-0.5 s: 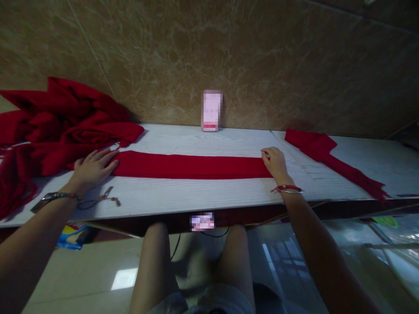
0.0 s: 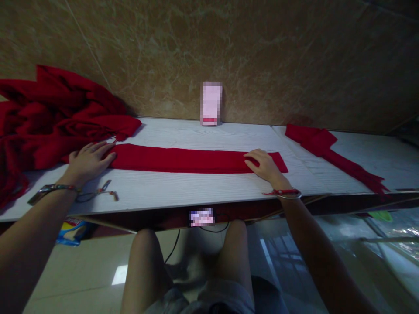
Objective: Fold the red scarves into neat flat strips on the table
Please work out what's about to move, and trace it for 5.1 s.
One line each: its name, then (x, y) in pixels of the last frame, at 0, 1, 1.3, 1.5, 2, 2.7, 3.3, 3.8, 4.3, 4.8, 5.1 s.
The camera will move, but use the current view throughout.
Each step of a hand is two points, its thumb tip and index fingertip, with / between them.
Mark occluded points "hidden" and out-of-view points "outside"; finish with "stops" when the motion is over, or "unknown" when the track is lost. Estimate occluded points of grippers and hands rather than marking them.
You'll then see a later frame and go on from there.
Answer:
left hand: (114, 149)/(111, 144) (113, 150)/(112, 145) (115, 150)/(112, 145) (113, 150)/(112, 143) (164, 167)/(169, 161) (160, 161)/(172, 153) (164, 169)/(174, 161) (176, 163)/(181, 154) (202, 168)/(206, 158) (204, 166)/(208, 156) (209, 162)/(212, 152)
right hand: (246, 160)/(242, 160) (244, 158)/(244, 162) (243, 161)/(241, 161) (242, 164)/(237, 160) (234, 168)/(226, 164) (243, 163)/(230, 158) (242, 171)/(229, 170) (241, 173)/(229, 170) (258, 176)/(250, 167) (270, 164)/(262, 157) (276, 155)/(270, 149)

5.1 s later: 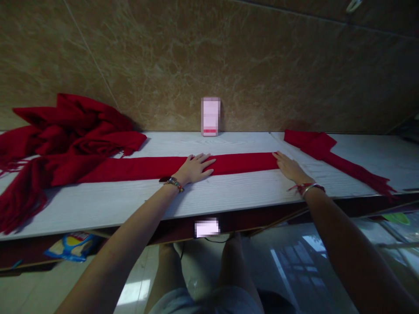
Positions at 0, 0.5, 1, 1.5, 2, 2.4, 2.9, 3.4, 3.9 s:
left hand: (212, 171)/(215, 161) (213, 170)/(214, 160) (208, 168)/(208, 158) (163, 173)/(164, 161) (147, 175)/(149, 165) (162, 171)/(164, 162) (155, 168)/(157, 159) (190, 176)/(194, 166) (235, 176)/(238, 165)
right hand: (277, 161)/(271, 155) (257, 156)/(253, 148) (233, 164)/(227, 156) (246, 159)/(239, 153) (246, 158)/(240, 152) (215, 167)/(210, 160) (183, 178)/(176, 171) (238, 153)/(233, 149) (252, 156)/(251, 154)

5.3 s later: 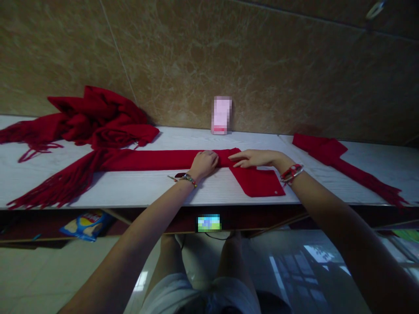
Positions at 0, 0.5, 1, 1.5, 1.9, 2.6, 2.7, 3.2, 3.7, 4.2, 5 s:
red fringed scarf: (185, 160) (185, 159) (186, 159) (186, 160) (187, 158) (187, 158) (190, 158) (204, 157) (211, 156) (195, 156) (189, 156)
left hand: (217, 158)/(216, 162) (228, 170)/(229, 171) (232, 180)/(242, 167) (229, 185)/(236, 177) (216, 182)/(218, 189) (223, 168)/(221, 156) (226, 167)/(224, 156) (247, 168)/(244, 156) (206, 158)/(207, 151) (188, 155)/(188, 149) (100, 135)/(106, 134)
right hand: (237, 166)/(225, 163) (239, 162)/(229, 156) (237, 162)/(230, 157) (237, 161)/(232, 158) (237, 157)/(232, 153) (240, 155)/(233, 148) (242, 154)/(236, 148) (261, 155)/(255, 148) (246, 149)/(239, 141) (199, 155)/(197, 149) (200, 154)/(199, 149)

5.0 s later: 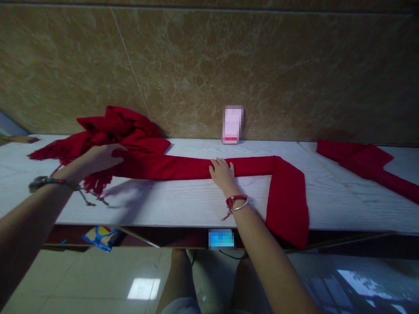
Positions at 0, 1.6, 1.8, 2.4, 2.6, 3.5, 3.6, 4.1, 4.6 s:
red fringed scarf: (200, 168) (197, 170) (196, 169) (269, 183) (269, 188) (227, 172) stops
left hand: (116, 151)/(122, 149) (151, 172)/(150, 166) (153, 165)/(144, 162) (271, 163)/(274, 155) (274, 172)/(274, 168) (214, 166)/(217, 161) (213, 165)/(216, 160) (217, 164)/(222, 158) (222, 167)/(227, 156)
right hand: (211, 167)/(209, 161) (201, 173)/(198, 165) (204, 173)/(199, 167) (280, 182)/(271, 177) (291, 184)/(278, 177) (243, 172)/(235, 168) (243, 169)/(237, 167) (245, 170)/(234, 169) (241, 172)/(236, 173)

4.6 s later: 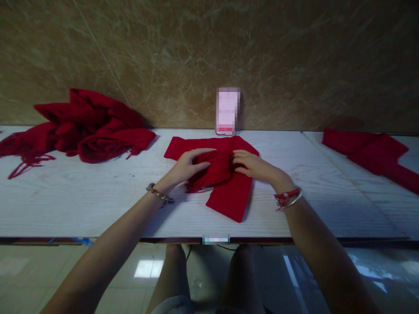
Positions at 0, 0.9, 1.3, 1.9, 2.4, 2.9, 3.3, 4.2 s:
red fringed scarf: (219, 169) (222, 171) (222, 170) (218, 167) (217, 165) (217, 165) (222, 168) (231, 170)
left hand: (211, 165)/(217, 151) (219, 151)/(224, 167) (221, 165)/(218, 160) (211, 164)/(206, 163) (204, 160)/(203, 161) (205, 160)/(204, 161) (200, 155)/(202, 152) (227, 181)/(226, 154)
right hand: (235, 169)/(229, 170) (234, 151)/(230, 151) (227, 149)/(220, 148) (240, 172)/(233, 165) (240, 174)/(232, 170) (246, 188)/(232, 169) (282, 189)/(278, 183) (247, 163)/(232, 154)

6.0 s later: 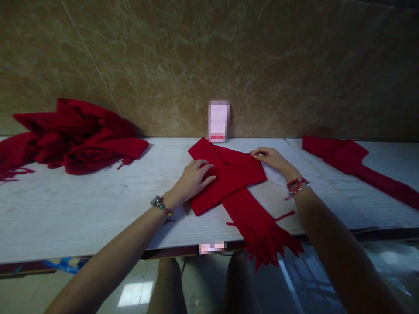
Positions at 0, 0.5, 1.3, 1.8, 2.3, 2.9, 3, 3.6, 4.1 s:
left hand: (213, 177)/(213, 168) (256, 160)/(249, 156) (259, 165)/(254, 167) (229, 179)/(227, 165) (226, 185)/(221, 169) (205, 168)/(203, 157) (205, 167)/(204, 156) (211, 170)/(216, 160) (212, 172)/(215, 162)
right hand: (251, 158)/(249, 158) (256, 157)/(251, 154) (259, 154)/(252, 155) (257, 161)/(245, 159) (246, 156)/(243, 157) (244, 155)/(242, 148) (246, 155)/(243, 149) (254, 159)/(250, 153) (244, 176)/(239, 173)

